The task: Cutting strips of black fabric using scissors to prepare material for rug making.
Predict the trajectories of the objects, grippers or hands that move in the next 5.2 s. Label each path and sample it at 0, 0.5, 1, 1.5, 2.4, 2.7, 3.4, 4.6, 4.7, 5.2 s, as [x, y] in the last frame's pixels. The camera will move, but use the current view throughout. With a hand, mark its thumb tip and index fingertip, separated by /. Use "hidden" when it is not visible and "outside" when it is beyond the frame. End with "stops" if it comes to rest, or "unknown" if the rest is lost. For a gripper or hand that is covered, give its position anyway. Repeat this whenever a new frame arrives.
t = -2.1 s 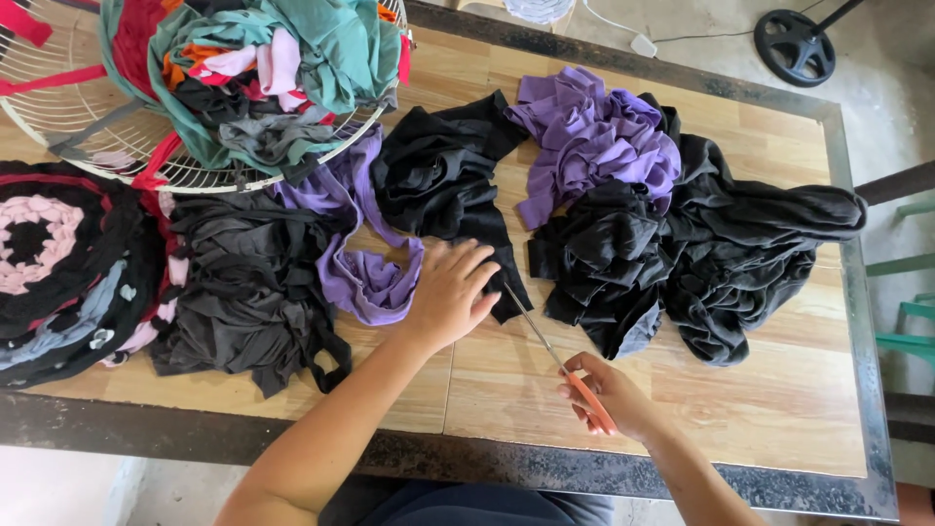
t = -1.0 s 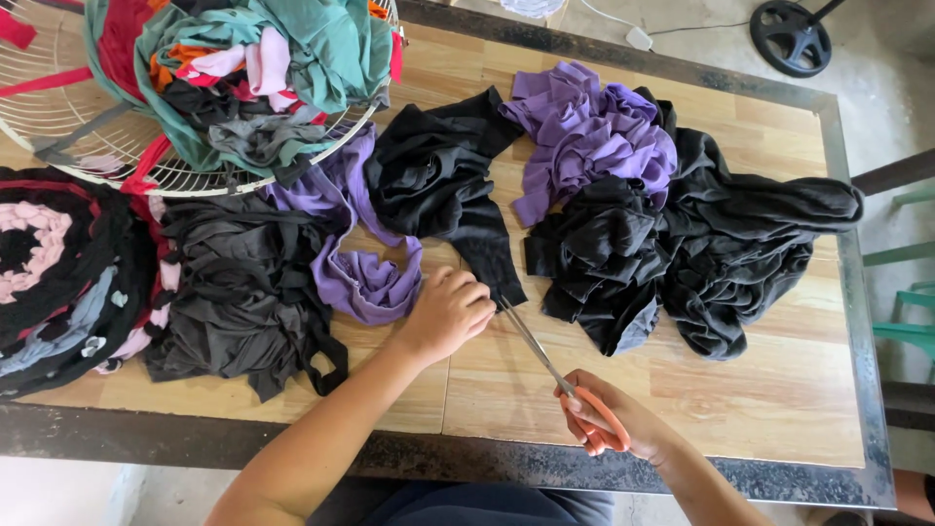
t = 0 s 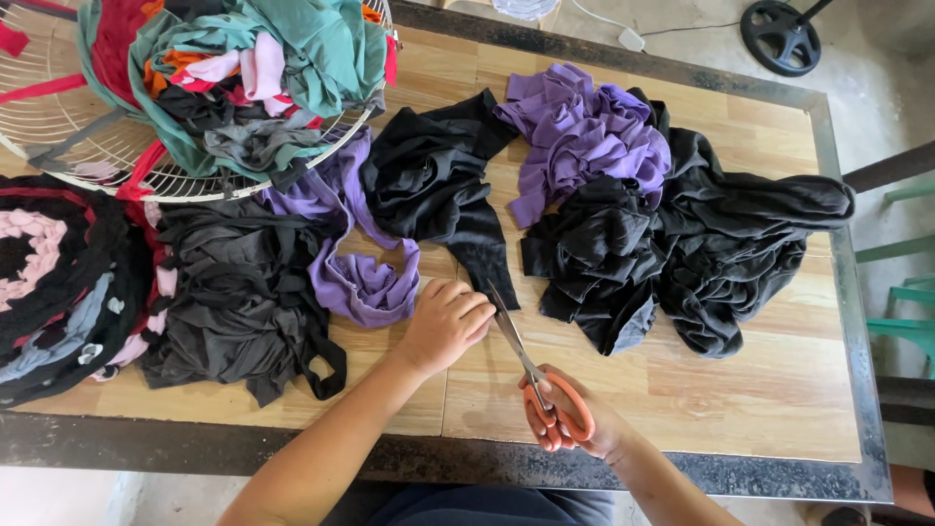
orange-handled scissors: [535, 377] [524, 381] [529, 382] [522, 368] [523, 370] [520, 364] [522, 349] [525, 337] [527, 337] [534, 340]
left hand: [491, 322]/[491, 307] [481, 303]/[480, 297] [485, 312]/[481, 305] [485, 328]/[486, 313] [487, 335]/[486, 320] [489, 342]/[488, 324] [506, 369]/[494, 321] [510, 392]/[517, 337] [513, 396]/[520, 341] [521, 402]/[528, 350]
right hand: [546, 375]/[522, 387] [534, 381]/[508, 391] [538, 383]/[514, 390] [528, 369]/[503, 377] [520, 369]/[509, 380] [517, 365]/[509, 373] [518, 348]/[513, 365] [531, 340]/[524, 358] [528, 342]/[528, 361] [533, 343]/[534, 358]

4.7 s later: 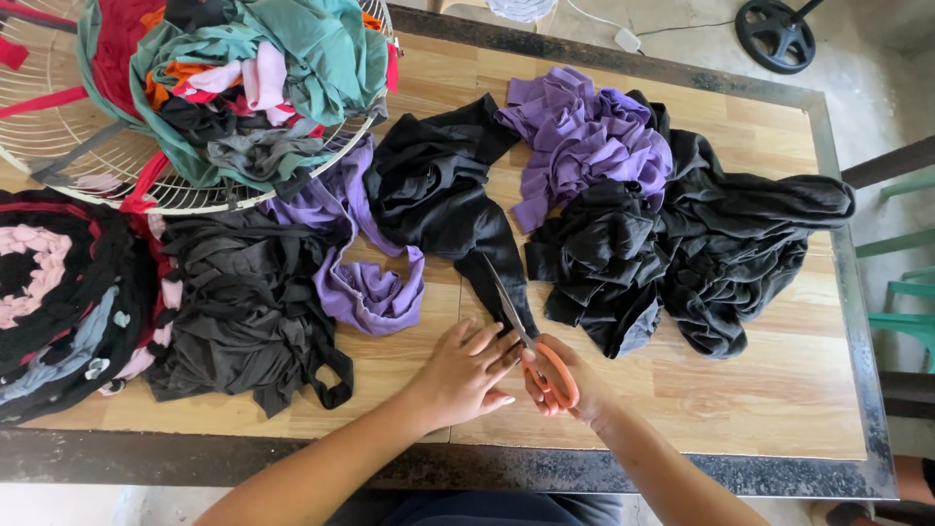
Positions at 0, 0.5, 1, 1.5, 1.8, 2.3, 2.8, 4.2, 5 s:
long black fabric piece: [444, 202] [445, 203] [447, 211] [452, 220] [453, 220] [454, 234] [455, 241] [460, 256] [469, 262]
left hand: [515, 401]/[521, 346] [524, 407]/[529, 355] [515, 398]/[522, 341] [521, 415]/[528, 358] [525, 417]/[533, 361] [512, 389]/[520, 337] [516, 401]/[521, 348] [508, 401]/[514, 348] [509, 377]/[515, 331]
right hand: [529, 346]/[529, 365] [534, 348]/[535, 362] [541, 349]/[544, 368] [540, 341]/[539, 357] [537, 340]/[538, 351] [536, 340]/[537, 351] [530, 334]/[535, 352] stops

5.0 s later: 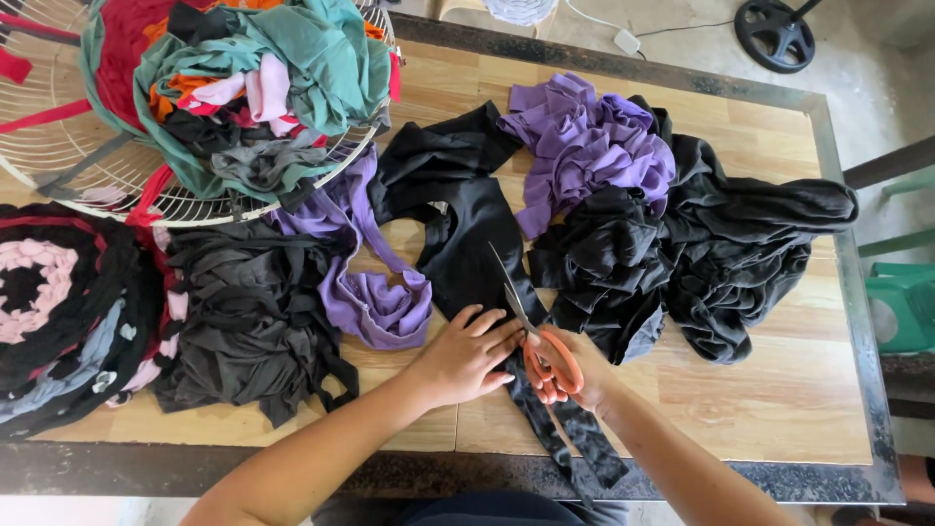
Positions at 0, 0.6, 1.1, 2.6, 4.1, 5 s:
long black fabric piece: [472, 266] [476, 275] [478, 276] [479, 285] [477, 286] [468, 276]
left hand: [513, 380]/[519, 334] [519, 400]/[526, 353] [508, 372]/[519, 325] [511, 381]/[521, 331] [510, 387]/[522, 338] [504, 354]/[515, 307]
right hand: [532, 333]/[538, 361] [532, 328]/[534, 347] [536, 333]/[541, 353] [530, 332]/[540, 346] [530, 316]/[537, 337] [531, 315]/[543, 339]

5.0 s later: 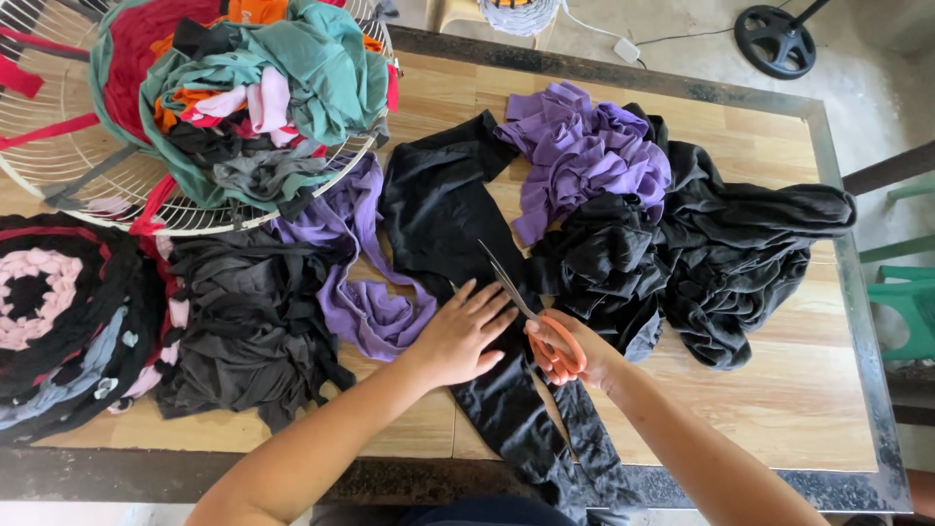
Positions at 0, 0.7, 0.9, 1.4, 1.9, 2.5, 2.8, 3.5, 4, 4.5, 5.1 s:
orange-handled scissors: [533, 317] [527, 312] [528, 315] [525, 311] [523, 302] [524, 306] [525, 310] [526, 306] [528, 316] [536, 327] [541, 341]
long black fabric piece: [467, 278] [471, 289] [471, 287] [468, 283] [469, 290] [468, 271] [469, 288] [477, 277] [475, 293] [484, 306] [475, 314]
left hand: [503, 356]/[515, 309] [513, 378]/[520, 330] [513, 374]/[519, 328] [505, 364]/[515, 320] [510, 376]/[517, 331] [500, 341]/[508, 294] [503, 365]/[516, 319] [501, 338]/[508, 293] [501, 364]/[513, 327] [481, 266]/[500, 232] [480, 204]/[470, 169]
right hand: [530, 317]/[542, 341] [522, 311]/[526, 331] [522, 312]/[527, 329] [522, 313]/[526, 332] [522, 303]/[528, 327] [522, 305]/[530, 334] [523, 309]/[529, 334] [523, 305]/[531, 329] [526, 318]/[533, 340] [534, 334]/[525, 321] [534, 346]/[526, 335]

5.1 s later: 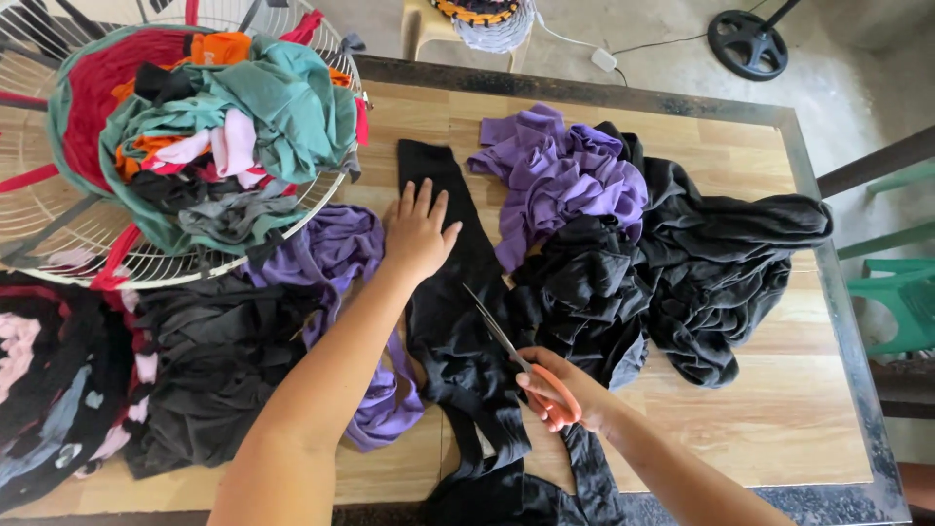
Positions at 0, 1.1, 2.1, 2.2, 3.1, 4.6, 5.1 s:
orange-handled scissors: [526, 365] [509, 342] [499, 321] [499, 321] [496, 316] [485, 291] [483, 286]
long black fabric piece: [459, 339] [451, 314] [448, 312] [446, 306] [451, 323] [452, 331] [466, 371]
left hand: [457, 228]/[445, 192] [486, 390]/[503, 345] [493, 389]/[500, 342] [485, 365]/[496, 323] [487, 395]/[502, 340] [488, 392]/[502, 339] [476, 339]/[479, 291]
right hand: [518, 373]/[511, 359] [505, 343]/[516, 365] [496, 321]/[505, 345] [495, 321]/[504, 347] [493, 313]/[504, 341] [479, 287]/[487, 316] [479, 283]/[494, 322]

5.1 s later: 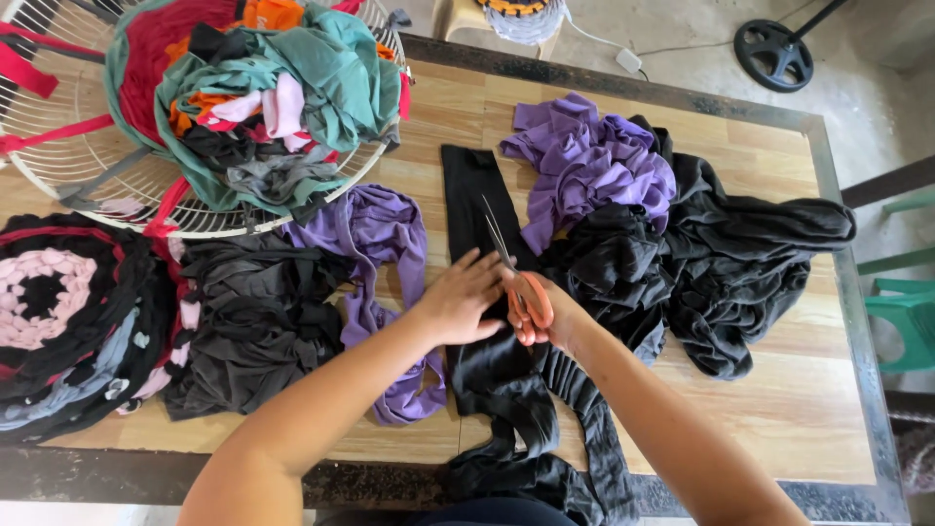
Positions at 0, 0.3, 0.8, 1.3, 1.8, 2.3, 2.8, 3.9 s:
orange-handled scissors: [513, 272] [523, 305] [520, 299] [520, 283] [523, 276] [517, 270] [513, 271] [482, 245]
long black fabric piece: [488, 355] [493, 370] [495, 389] [494, 384] [490, 384] [489, 390] stops
left hand: [500, 325]/[504, 278] [507, 373]/[517, 322] [514, 384]/[523, 330] [514, 364]/[520, 322] [509, 346]/[518, 309] [508, 361]/[523, 323] stops
right hand: [509, 269]/[521, 308] [520, 305]/[525, 331] [513, 298]/[518, 320] [512, 279]/[519, 307] [519, 274]/[532, 309] [509, 267]/[526, 303] [504, 271]/[516, 295] [479, 243]/[486, 267]

